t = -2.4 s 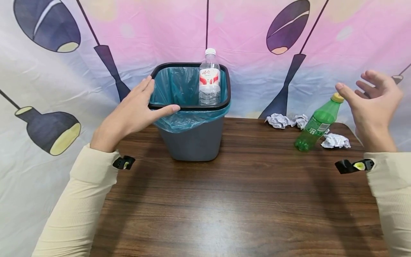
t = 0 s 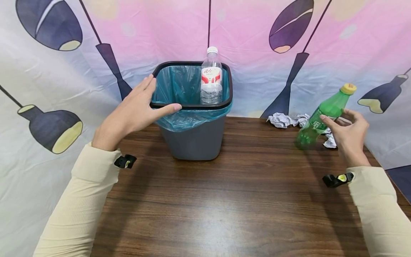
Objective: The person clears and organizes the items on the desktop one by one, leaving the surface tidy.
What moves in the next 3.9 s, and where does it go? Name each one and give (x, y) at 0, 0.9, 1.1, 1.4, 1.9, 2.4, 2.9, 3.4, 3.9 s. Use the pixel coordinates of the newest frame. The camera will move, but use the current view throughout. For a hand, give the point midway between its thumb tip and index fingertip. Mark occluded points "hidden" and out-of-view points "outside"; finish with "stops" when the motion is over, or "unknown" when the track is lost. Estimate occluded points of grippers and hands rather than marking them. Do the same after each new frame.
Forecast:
green soda bottle with yellow cap: (326, 115) (331, 80) (329, 74) (327, 65) (320, 50) (308, 36) (287, 31) (262, 33) hidden
right hand: (329, 111) (331, 80) (328, 74) (325, 66) (323, 51) (309, 40) (288, 35) (264, 36) unknown

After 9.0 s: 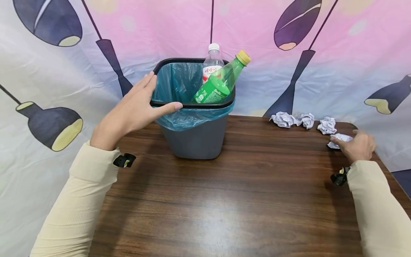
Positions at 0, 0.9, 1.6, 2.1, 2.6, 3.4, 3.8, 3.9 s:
crumpled white paper ball: (340, 141) (345, 139) (356, 101) (347, 64) (331, 29) (283, 7) (254, 10) hidden
right hand: (341, 134) (346, 138) (354, 98) (344, 65) (330, 32) (283, 5) (253, 10) unknown

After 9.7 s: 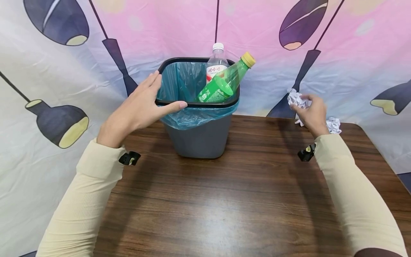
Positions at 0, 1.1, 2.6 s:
crumpled white paper ball: (298, 100) (305, 46) hidden
right hand: (292, 100) (299, 50) unknown

